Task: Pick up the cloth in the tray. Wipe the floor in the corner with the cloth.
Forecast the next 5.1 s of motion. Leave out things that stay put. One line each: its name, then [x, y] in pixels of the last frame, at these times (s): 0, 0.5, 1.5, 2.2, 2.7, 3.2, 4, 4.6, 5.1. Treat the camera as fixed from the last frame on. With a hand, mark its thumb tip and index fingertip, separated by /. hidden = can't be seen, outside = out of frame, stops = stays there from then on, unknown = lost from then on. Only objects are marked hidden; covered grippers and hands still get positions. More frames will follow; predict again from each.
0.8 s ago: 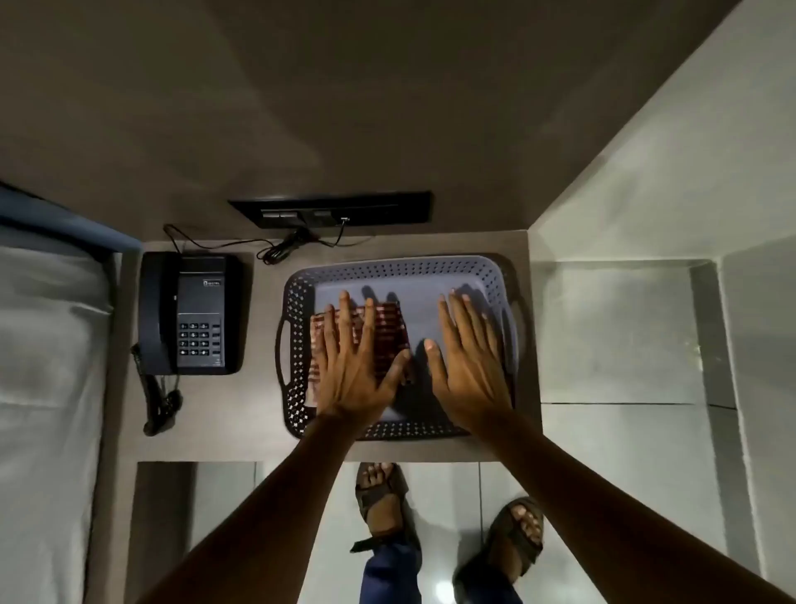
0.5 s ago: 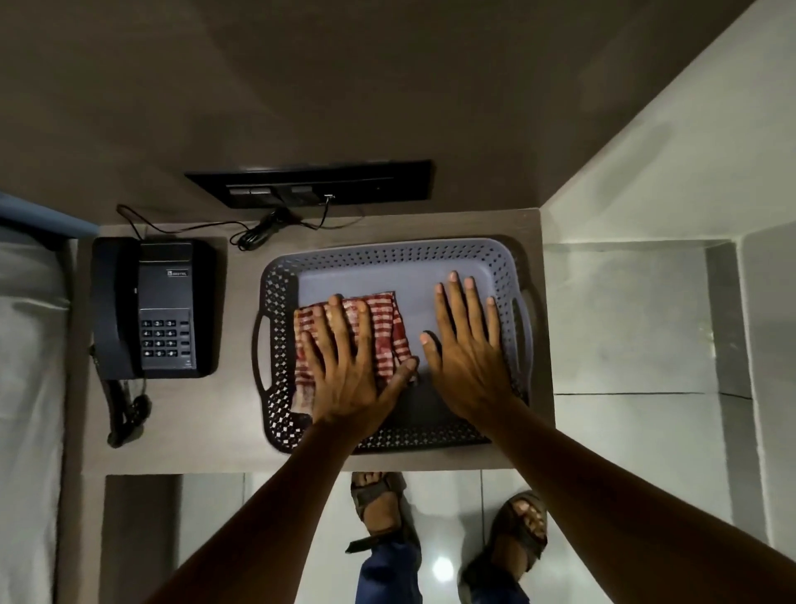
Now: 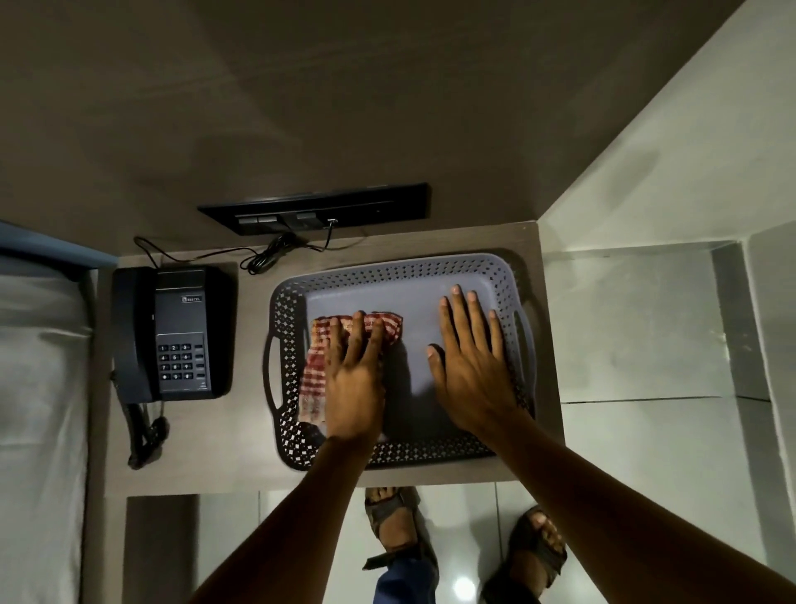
red and white checkered cloth: [346, 364] [432, 348] outside [727, 344] [715, 335] [714, 333] [714, 341] [717, 345] [715, 347]
left hand: [374, 374]/[373, 317] [429, 348]/[402, 298] outside [743, 354]/[731, 330] [730, 345]/[719, 319] [721, 344]/[721, 317] [728, 356]/[726, 326] [735, 360]/[722, 332] [731, 360]/[726, 338]
right hand: [435, 343]/[451, 303] [499, 359]/[509, 294] outside [690, 411]/[715, 390] [692, 412]/[719, 391] [699, 414]/[721, 391] stops

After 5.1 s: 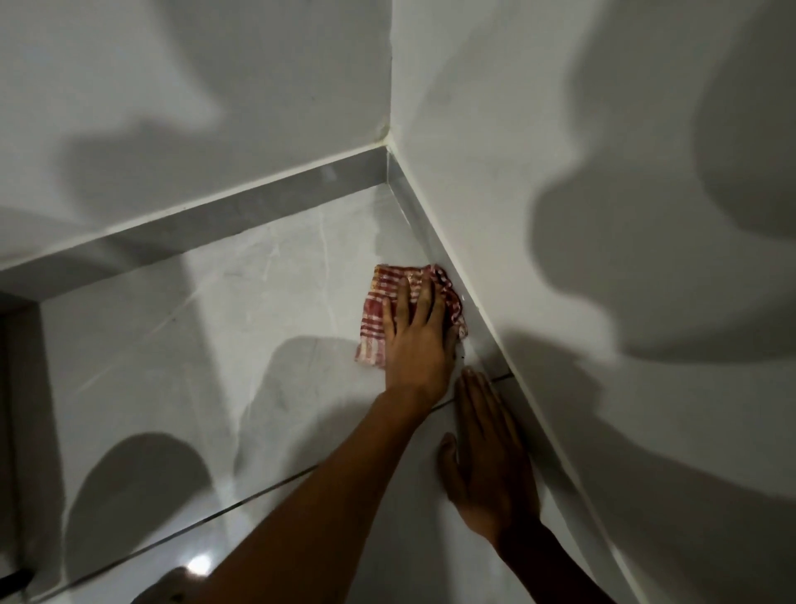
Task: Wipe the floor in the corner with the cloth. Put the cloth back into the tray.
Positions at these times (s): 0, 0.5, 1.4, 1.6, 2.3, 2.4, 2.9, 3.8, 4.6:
red and white checkered cloth: [409, 311] [413, 323] [405, 302] [407, 307] [396, 290] [387, 267] [392, 287] [386, 280] outside
left hand: [453, 323]/[442, 293] [445, 322]/[441, 301] [443, 313]/[427, 271] [450, 318]/[432, 281] [441, 301]/[423, 260] [424, 272]/[411, 237] [437, 302]/[428, 266] [415, 309]/[425, 279] outside/[24, 318]
right hand: [453, 432]/[467, 381] [451, 433]/[466, 383] [453, 431]/[468, 379] [454, 433]/[467, 380] [451, 432]/[469, 381] [451, 434]/[469, 380] [452, 434]/[469, 378] [454, 432]/[471, 380] outside/[428, 401]

